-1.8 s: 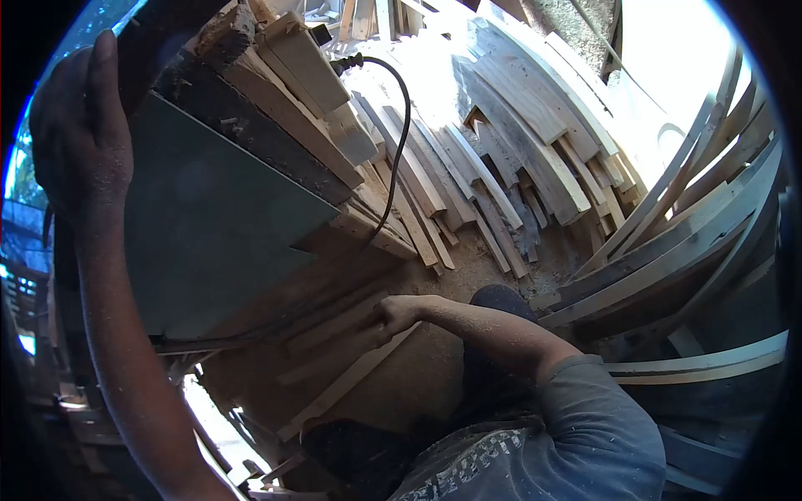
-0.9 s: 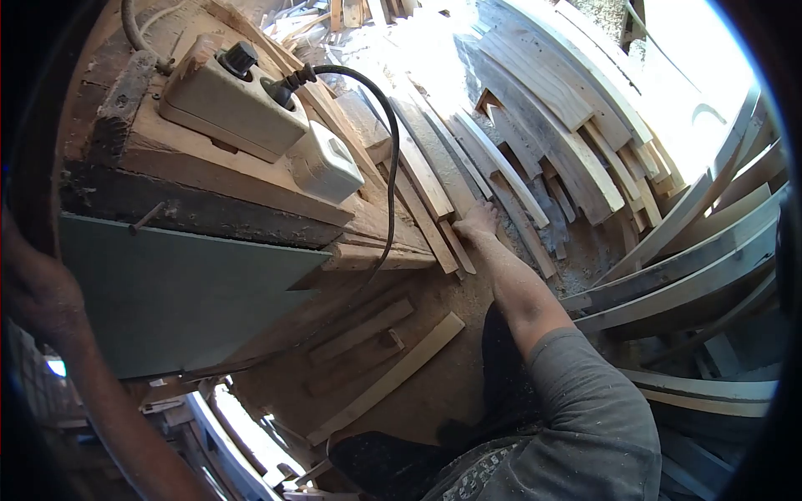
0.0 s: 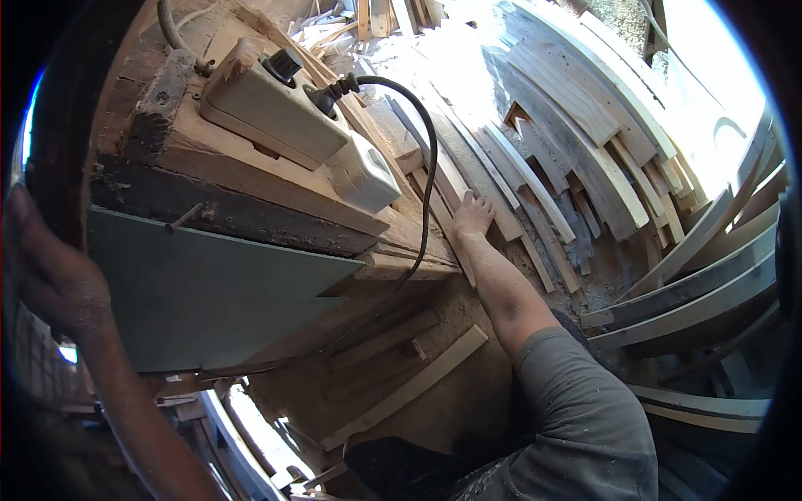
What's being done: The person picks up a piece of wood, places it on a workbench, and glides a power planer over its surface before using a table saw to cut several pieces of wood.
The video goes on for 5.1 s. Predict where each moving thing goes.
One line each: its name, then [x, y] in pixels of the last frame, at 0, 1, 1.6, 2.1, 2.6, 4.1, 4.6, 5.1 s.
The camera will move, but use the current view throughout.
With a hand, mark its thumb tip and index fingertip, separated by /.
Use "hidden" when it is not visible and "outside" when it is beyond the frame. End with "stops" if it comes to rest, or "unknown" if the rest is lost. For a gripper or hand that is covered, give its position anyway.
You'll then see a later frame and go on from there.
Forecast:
thick pale wooden beam: [476, 179] [476, 179] [476, 179] [476, 179] [476, 179] [481, 209] [490, 282] [528, 429]
narrow wooden plank: [436, 163] [499, 193] [633, 327] [397, 371] [389, 375] stops
right hand: [462, 208]/[469, 197] [549, 252]/[563, 229] unknown

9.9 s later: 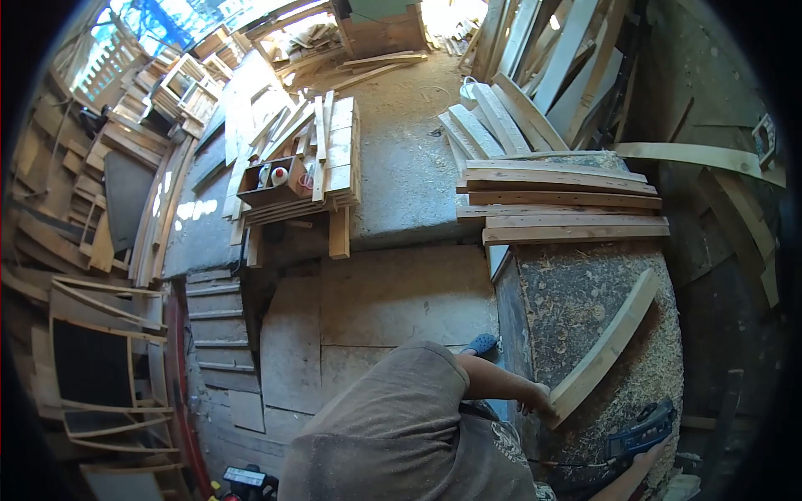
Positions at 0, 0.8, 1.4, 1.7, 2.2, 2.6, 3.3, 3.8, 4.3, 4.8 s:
thick pale wooden beam: [606, 349] [618, 339] [618, 339] [618, 339] [618, 339] [618, 339] [639, 334] [663, 307] stops
blue power planer: [640, 433] [612, 450] [599, 420] [634, 367] [664, 292] [661, 315] [596, 412] [645, 322] [664, 264] [602, 415]
left hand: [557, 416]/[536, 412] [565, 378]/[553, 381] [570, 319]/[562, 322] [568, 327]/[560, 327] [573, 328]/[566, 328] [577, 316]/[570, 318] [630, 317]/[638, 309] [582, 284]/[591, 265] [576, 288]/[589, 266] [576, 291]/[587, 267]
right hand: [669, 431]/[660, 421] [618, 474]/[594, 469] [591, 443]/[570, 446] [643, 377]/[620, 387] [690, 277]/[672, 291] [682, 304]/[663, 318] [584, 436]/[564, 440] [657, 324]/[636, 339] [689, 244]/[673, 258] [589, 446]/[568, 451]

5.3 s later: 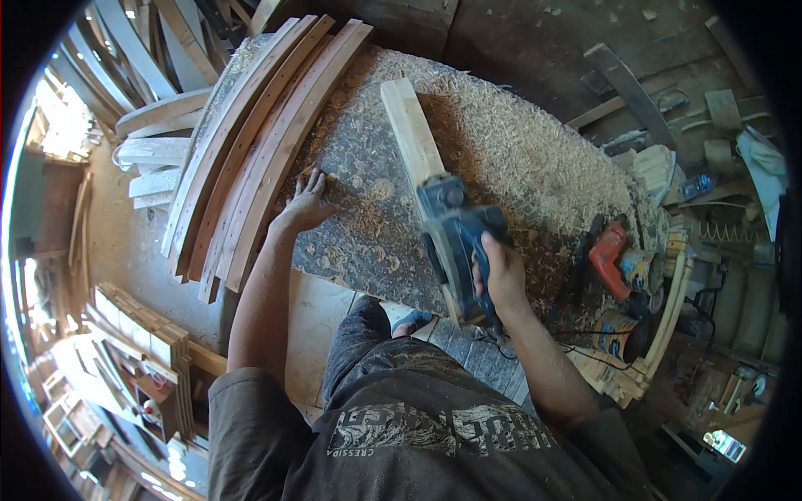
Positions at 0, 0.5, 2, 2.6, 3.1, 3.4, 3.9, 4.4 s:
thick pale wooden beam: [420, 163] [420, 163] [426, 235] [415, 213] [430, 232] [439, 233] [437, 225] [423, 202]
blue power planer: [462, 248] [412, 129] [543, 359] [523, 368] [525, 370] [537, 374] [511, 362] [485, 326]
left hand: [338, 210]/[321, 173] [354, 205]/[339, 179] [432, 255]/[427, 233] [332, 191]/[418, 168] [395, 208]/[436, 201] [456, 251]/[442, 251] [434, 216]/[406, 197] [427, 192]/[406, 157]
right hand: [487, 237]/[476, 264] [425, 85]/[425, 119] [554, 357]/[553, 358] [536, 366]/[533, 367] [537, 368]/[534, 370] [542, 379]/[545, 378] [513, 391]/[525, 365] [487, 343]/[501, 312]

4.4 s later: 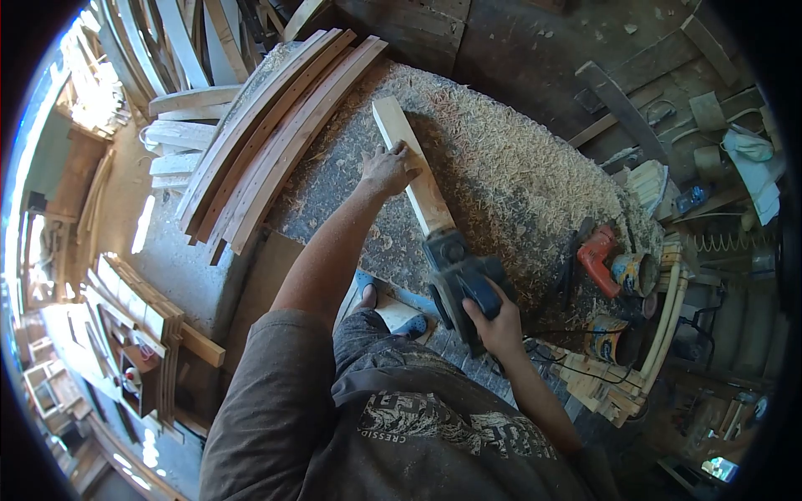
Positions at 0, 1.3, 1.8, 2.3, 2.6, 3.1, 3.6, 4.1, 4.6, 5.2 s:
thick pale wooden beam: [417, 185] [427, 211] [423, 196] [411, 167] [424, 203] [420, 187] [429, 196] [429, 196] [424, 164] [292, 62]
blue power planer: [465, 287] [405, 145] [490, 323] [449, 221] [426, 175] [384, 91] [481, 161] [515, 177] [515, 177] hidden
left hand: [421, 175]/[405, 146] [377, 220]/[384, 210] [398, 153]/[394, 133] [390, 153]/[386, 137] [414, 252]/[419, 242] [420, 276]/[436, 255] [264, 237]/[263, 230] [284, 358]/[281, 358] [240, 374]/[242, 373] [120, 305]/[125, 302]
right hand: [466, 301]/[481, 277] [394, 123]/[413, 117] [496, 343]/[512, 319] [451, 211]/[467, 196] [421, 150]/[439, 148] [374, 53]/[390, 67] [486, 122]/[495, 142] [519, 148]/[549, 134] [417, 217]/[438, 189] [267, 103]/[274, 65]

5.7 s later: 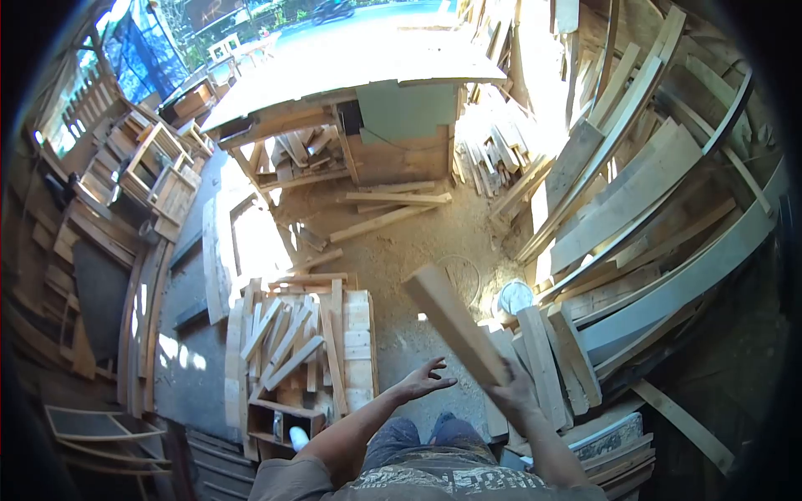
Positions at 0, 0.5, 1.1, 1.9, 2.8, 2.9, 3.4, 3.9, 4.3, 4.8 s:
thick pale wooden beam: [461, 328] [324, 228] [340, 177] [361, 117] [342, 83] [358, 79] [388, 87] [379, 88] stops
left hand: [450, 379]/[446, 363] [356, 223]/[345, 218] [351, 175]/[337, 170] [359, 104]/[353, 101] [336, 69]/[348, 65] [348, 70]/[363, 67] [380, 80]/[392, 75] [370, 75]/[381, 69] [367, 73]/[379, 66] [365, 69]/[374, 61]
right hand: [487, 387]/[502, 359] [494, 267]/[502, 265] [482, 216]/[488, 219] [466, 119]/[465, 122] [364, 82]/[374, 80] [361, 80]/[371, 80] [373, 91]/[391, 86] [378, 89]/[385, 93] stops

